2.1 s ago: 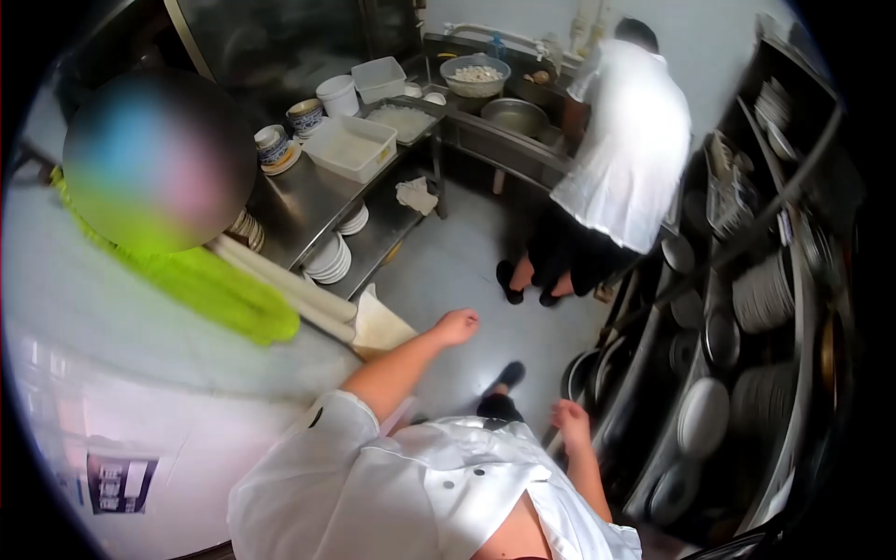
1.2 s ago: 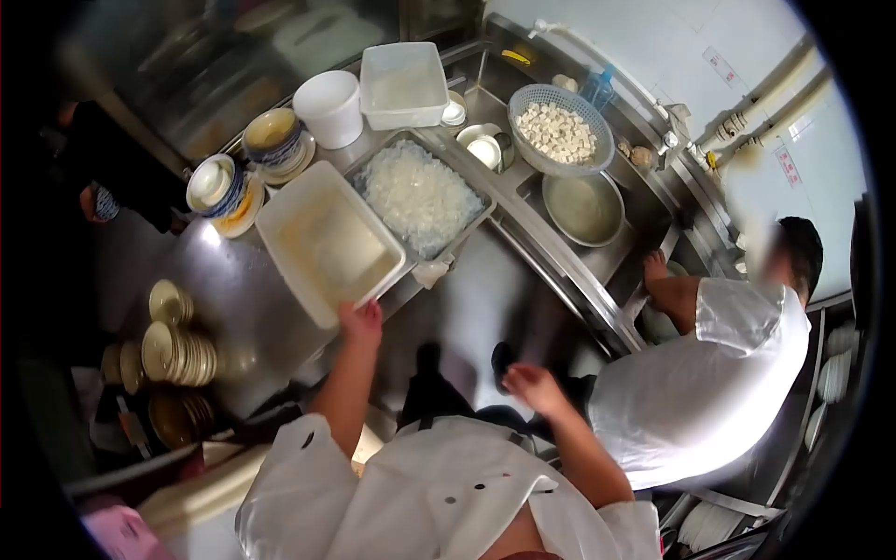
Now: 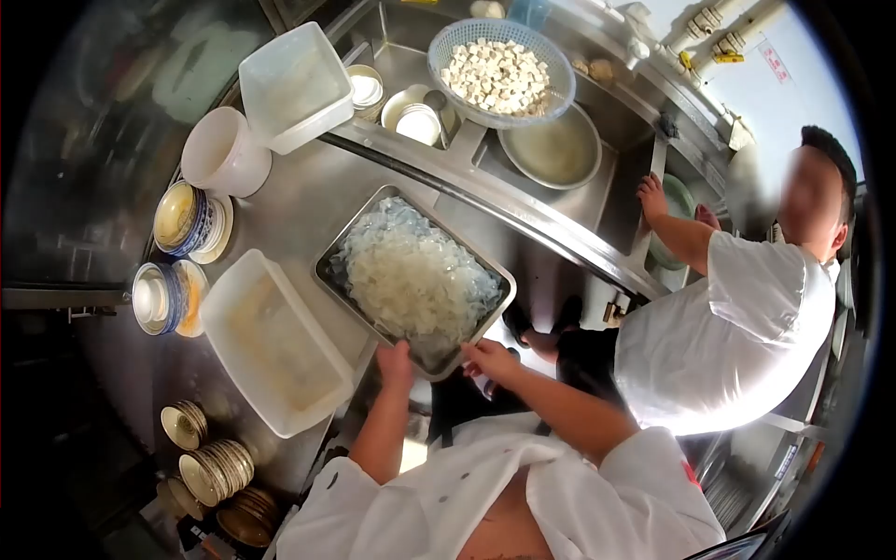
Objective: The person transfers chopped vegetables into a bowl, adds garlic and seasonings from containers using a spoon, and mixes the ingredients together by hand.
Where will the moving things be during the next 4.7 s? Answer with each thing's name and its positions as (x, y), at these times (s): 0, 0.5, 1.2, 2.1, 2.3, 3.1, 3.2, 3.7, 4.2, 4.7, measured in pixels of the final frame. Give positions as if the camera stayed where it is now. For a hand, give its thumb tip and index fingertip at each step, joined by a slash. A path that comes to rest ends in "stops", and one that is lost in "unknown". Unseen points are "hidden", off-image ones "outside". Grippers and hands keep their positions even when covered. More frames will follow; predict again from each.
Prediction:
metal tray of translucent noodles: (413, 280) (481, 339) (564, 490) (580, 559) outside outside outside outside outside outside
left hand: (403, 342)/(400, 332) (461, 422)/(456, 404) (544, 528)/(539, 519) outside outside outside outside outside outside outside
right hand: (466, 346)/(463, 354) (589, 444)/(583, 429) (570, 523)/(560, 514) outside outside outside outside outside outside outside

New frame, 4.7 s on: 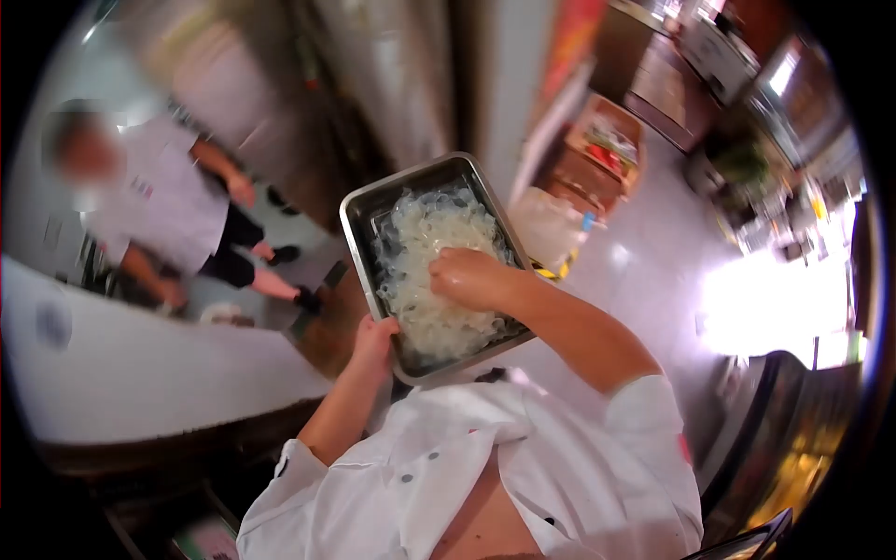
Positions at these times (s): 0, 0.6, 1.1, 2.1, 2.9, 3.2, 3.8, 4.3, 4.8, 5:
metal tray of translucent noodles: (440, 267) (712, 271) (743, 217) (726, 80) (708, 38) (712, 36) (713, 27) (728, 41) (752, 59) (760, 66)
left hand: (399, 327)/(401, 309) (678, 274)/(677, 274) (718, 207)/(718, 210) (717, 84)/(716, 86) (699, 38)/(697, 39) (698, 31)/(697, 32) (698, 20)/(699, 22) (715, 32)/(716, 35) (742, 50)/(743, 55) (750, 58)/(752, 62)
right hand: (450, 293)/(446, 293) (699, 265)/(720, 240) (747, 216)/(747, 208) (746, 70)/(747, 70) (724, 35)/(726, 34) (750, 45)/(754, 53) (732, 50)/(731, 51) (728, 79)/(727, 81) (749, 89)/(751, 94) (766, 97)/(768, 104)

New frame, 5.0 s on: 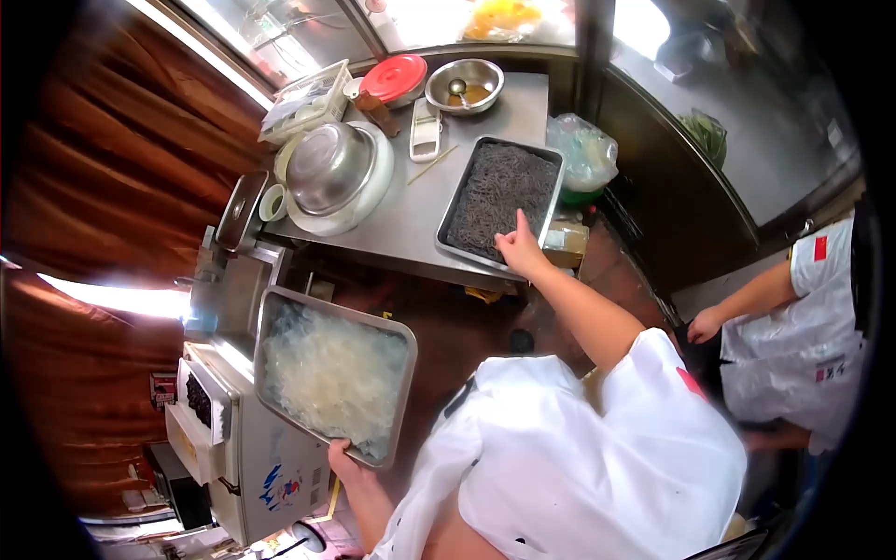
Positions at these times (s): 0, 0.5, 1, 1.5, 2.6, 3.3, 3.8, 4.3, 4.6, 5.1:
metal tray of translucent noodles: (335, 375) (301, 232) (313, 175) (319, 149) stops
left hand: (346, 440)/(345, 419) (288, 280)/(292, 267) (292, 205)/(298, 199) (299, 192)/(302, 194) (413, 231)/(426, 197) (423, 224)/(437, 190) (410, 215)/(423, 183) (413, 226)/(428, 214) (413, 233)/(428, 222) (403, 226)/(418, 217)
right hand: (500, 240)/(524, 215) (484, 240)/(487, 239) (452, 267)/(470, 264) (450, 325)/(461, 321) (436, 436)/(435, 436) (394, 437)/(388, 435) (415, 439)/(416, 437) (455, 498)/(465, 522) (466, 541)/outside (419, 444)/(418, 441)

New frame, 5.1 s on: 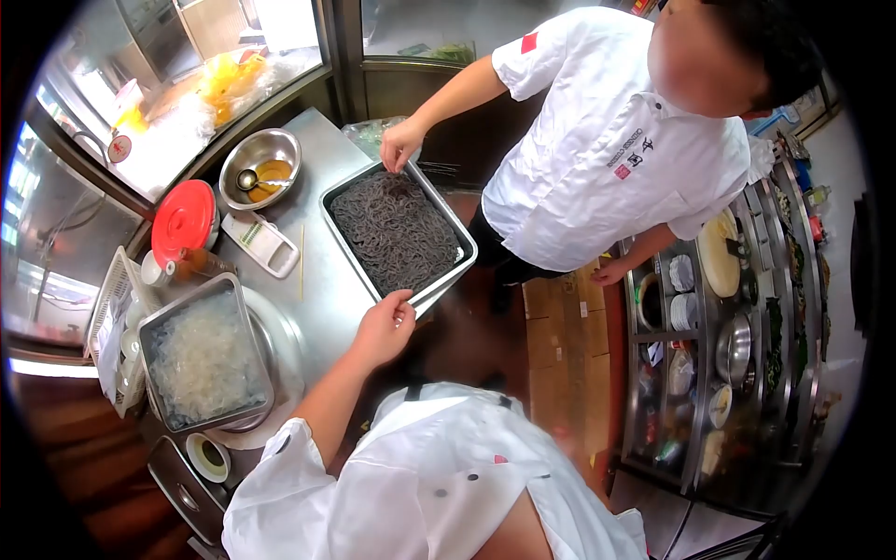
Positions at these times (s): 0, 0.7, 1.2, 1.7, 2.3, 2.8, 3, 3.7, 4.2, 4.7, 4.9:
left hand: (411, 312)/(409, 293) (382, 303)/(368, 295) (379, 293)/(373, 296) (397, 287)/(377, 259) (478, 341)/(467, 322) (614, 362)/(612, 347) (632, 345)/(634, 333) (718, 343)/(717, 339) (712, 327)/(710, 320) (730, 259)/(728, 254) (737, 264)/(736, 261)
right hand: (554, 427)/(549, 428) (557, 424)/(554, 424) (558, 417)/(555, 422) (559, 435)/(556, 437) (579, 440)/(579, 439) (592, 456)/(591, 455) (608, 460)/(607, 461) (666, 442)/(662, 440) (736, 386)/(733, 384) (737, 374)/(734, 372) (744, 358)/(741, 358)

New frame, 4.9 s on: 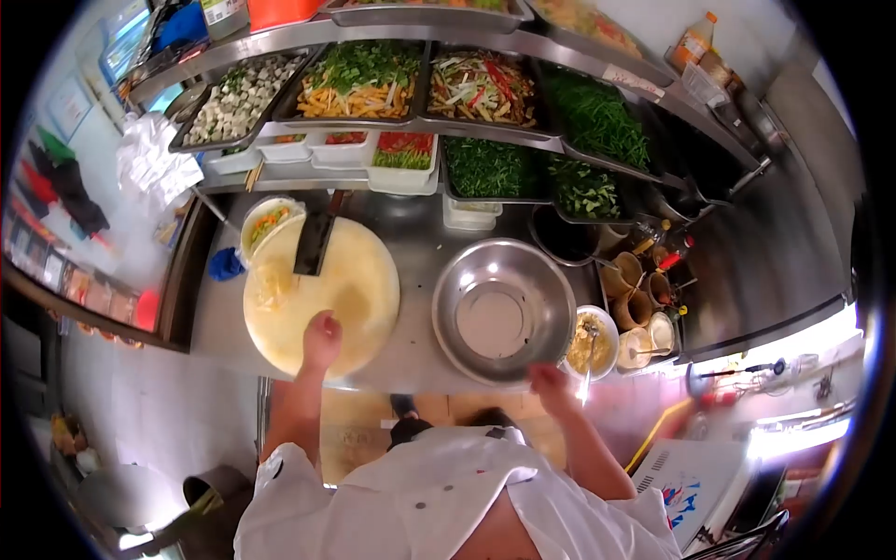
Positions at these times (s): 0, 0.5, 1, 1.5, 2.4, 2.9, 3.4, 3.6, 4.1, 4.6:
left hand: (333, 322)/(328, 315) (262, 313)/(250, 302) (247, 297)/(242, 292) (380, 302)/(372, 290) (526, 346)/(524, 343) (513, 350)/(513, 344) (516, 349)/(515, 348) (521, 348)/(520, 347) (523, 351)/(523, 348) (515, 359)/(515, 355)
right hand: (534, 372)/(528, 370) (480, 344)/(479, 342) (470, 350)/(469, 349) (411, 351)/(410, 334) (554, 310)/(528, 303) (535, 297)/(503, 288) (532, 291)/(499, 289) (526, 282)/(484, 282) (525, 286)/(490, 282) (537, 294)/(501, 288)

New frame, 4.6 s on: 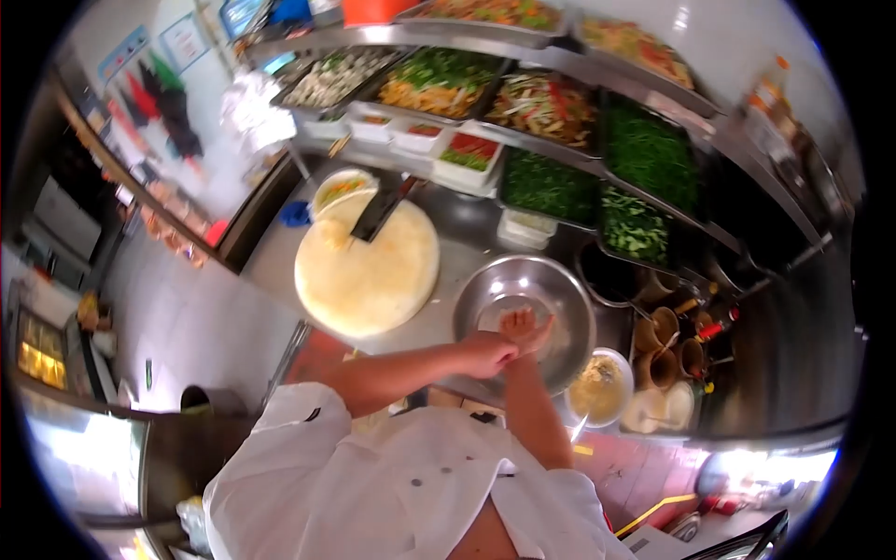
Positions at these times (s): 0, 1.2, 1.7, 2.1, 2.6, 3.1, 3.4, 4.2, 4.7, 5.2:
left hand: (505, 363)/(507, 361) (340, 232)/(337, 229) (456, 311)/(453, 305) (514, 345)/(509, 341) (539, 349)/(540, 352) (540, 304)/(554, 304) (543, 289)/(561, 296) (547, 253)/(556, 273) (546, 237)/(555, 262) (553, 220)/(560, 246)
right hand: (555, 316)/(526, 302) (484, 306)/(477, 308) (474, 318)/(486, 322) (529, 344)/(531, 350) (555, 347)/(555, 346) (548, 340)/(551, 336) (541, 330)/(541, 328) (535, 305)/(533, 306) (526, 305)/(525, 306) (543, 313)/(541, 320)

